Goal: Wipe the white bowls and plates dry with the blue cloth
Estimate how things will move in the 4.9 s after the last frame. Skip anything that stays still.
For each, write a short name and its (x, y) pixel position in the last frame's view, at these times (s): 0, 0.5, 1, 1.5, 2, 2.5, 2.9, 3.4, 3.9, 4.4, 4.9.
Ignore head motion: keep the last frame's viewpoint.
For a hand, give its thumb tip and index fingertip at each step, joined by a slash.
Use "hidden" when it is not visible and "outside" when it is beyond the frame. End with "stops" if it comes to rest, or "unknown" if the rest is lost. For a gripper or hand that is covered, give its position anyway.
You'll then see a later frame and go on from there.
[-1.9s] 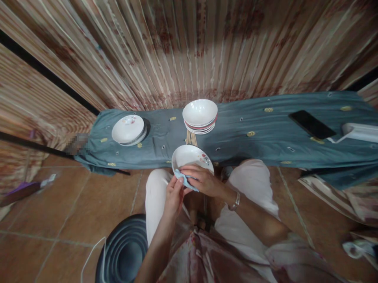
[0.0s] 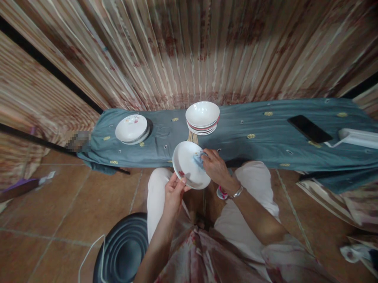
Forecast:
white plate with floral print: (191, 165) (186, 163) (186, 162) (190, 164) (189, 165) (185, 163) (193, 164) (199, 174) (190, 166) (181, 163) (182, 160)
light blue cloth: (199, 160) (195, 172) (191, 177) (189, 172) (195, 162) (190, 180) (187, 179) (190, 157) (197, 155) (191, 172) (188, 182)
left hand: (188, 177)/(185, 171) (184, 177)/(181, 170) (185, 176)/(182, 171) (188, 178)/(185, 171) (185, 178)/(182, 172) (182, 178)/(180, 173) (186, 178)/(185, 172) (195, 183)/(193, 177) (186, 180)/(184, 174) (179, 177)/(177, 170) (176, 175)/(176, 174)
right hand: (204, 160)/(198, 160) (199, 175)/(195, 173) (195, 177)/(188, 177) (192, 173)/(185, 168) (199, 166)/(190, 161) (194, 179)/(187, 180) (189, 179)/(180, 175) (192, 157)/(187, 153) (199, 157)/(194, 156) (194, 173)/(191, 175) (184, 192)/(181, 182)

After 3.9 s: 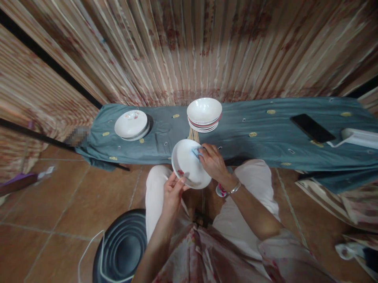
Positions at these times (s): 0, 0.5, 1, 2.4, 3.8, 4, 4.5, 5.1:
white plate with floral print: (191, 164) (182, 161) (183, 158) (195, 202) (191, 183) stops
light blue cloth: (197, 153) (191, 170) (189, 179) (198, 189) (184, 171) (189, 165) (187, 171) (187, 169)
left hand: (186, 178)/(184, 171) (179, 174)/(177, 168) (177, 172)/(177, 171) (189, 207)/(189, 199) (192, 181)/(191, 181) (194, 181)/(195, 178) (195, 182)/(194, 182) (193, 183)/(194, 179)
right hand: (200, 155)/(195, 153) (195, 171)/(191, 172) (184, 190)/(181, 179) (201, 205)/(205, 199) (192, 176)/(182, 167) (197, 167)/(190, 158) (192, 175)/(185, 166) (192, 175)/(183, 164)

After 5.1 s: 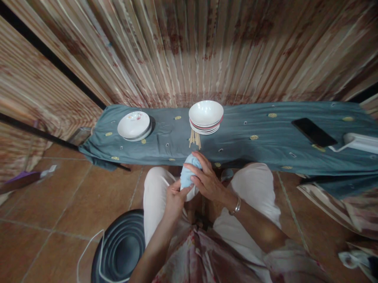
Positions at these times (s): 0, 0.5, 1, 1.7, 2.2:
light blue cloth: (188, 171) (193, 161) (196, 159) (191, 164) (195, 158)
right hand: (193, 177)/(184, 165) (200, 165)/(192, 156) (203, 162)/(195, 153) (197, 169)/(190, 155) (202, 163)/(195, 151)

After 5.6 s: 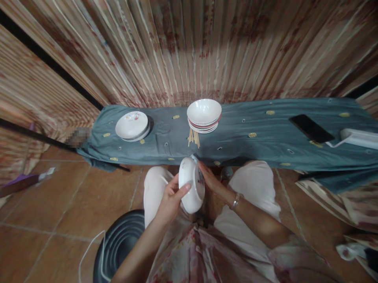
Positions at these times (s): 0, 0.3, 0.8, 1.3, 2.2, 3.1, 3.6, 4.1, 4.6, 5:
white plate with floral print: (192, 185) (192, 183) (191, 180) (190, 183) (194, 179) (192, 180) (193, 178) (196, 176) (196, 173) (198, 169)
light blue cloth: hidden (196, 159) (193, 162) (189, 171) (197, 158) (193, 165) (193, 161) (199, 154) (196, 158) (193, 161)
left hand: (192, 184)/(192, 173) (193, 189)/(193, 176) (196, 189)/(196, 177) (196, 187)/(195, 178) (200, 191)/(200, 180) (198, 189)/(198, 177) (200, 188)/(201, 178) (201, 191)/(203, 182) (201, 189)/(203, 179) (201, 188)/(203, 178)

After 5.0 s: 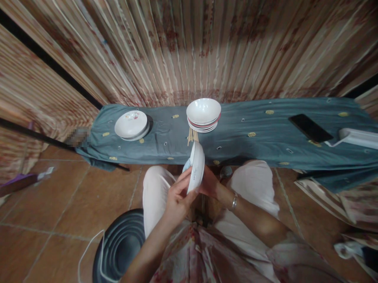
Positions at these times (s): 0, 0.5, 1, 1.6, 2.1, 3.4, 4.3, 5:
white plate with floral print: (197, 168) (196, 169) (188, 176) (188, 180) (188, 176) (192, 175) (192, 173) (183, 161)
light blue cloth: (192, 160) (189, 165) (201, 159) (199, 161) (195, 160) (194, 160) (202, 161) (195, 176)
left hand: (200, 187)/(202, 177) (203, 195)/(196, 169) (183, 180)/(187, 170) (190, 187)/(189, 180) (197, 190)/(195, 184) (199, 189)/(198, 187) (196, 187)/(196, 182) (190, 176)/(189, 172)

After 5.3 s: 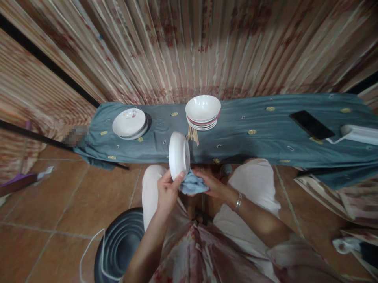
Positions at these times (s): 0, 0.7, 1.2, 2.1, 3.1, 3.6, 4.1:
white plate with floral print: (179, 157) (185, 164) (176, 162) (181, 166) (183, 164) (186, 164) (178, 161)
light blue cloth: (193, 184) (193, 158) (185, 170) (192, 156) (183, 171) (195, 151) (195, 159)
left hand: (185, 172)/(185, 171) (188, 172)/(186, 163) (178, 170)/(175, 162) (185, 174)/(181, 165) (187, 176)/(182, 167) (189, 177)/(188, 172) (182, 173)/(179, 166)
right hand: (190, 170)/(185, 179) (195, 171)/(193, 152) (191, 180)/(184, 163) (196, 166)/(191, 150) (191, 178)/(181, 162) (198, 155)/(193, 141) (196, 171)/(191, 158)

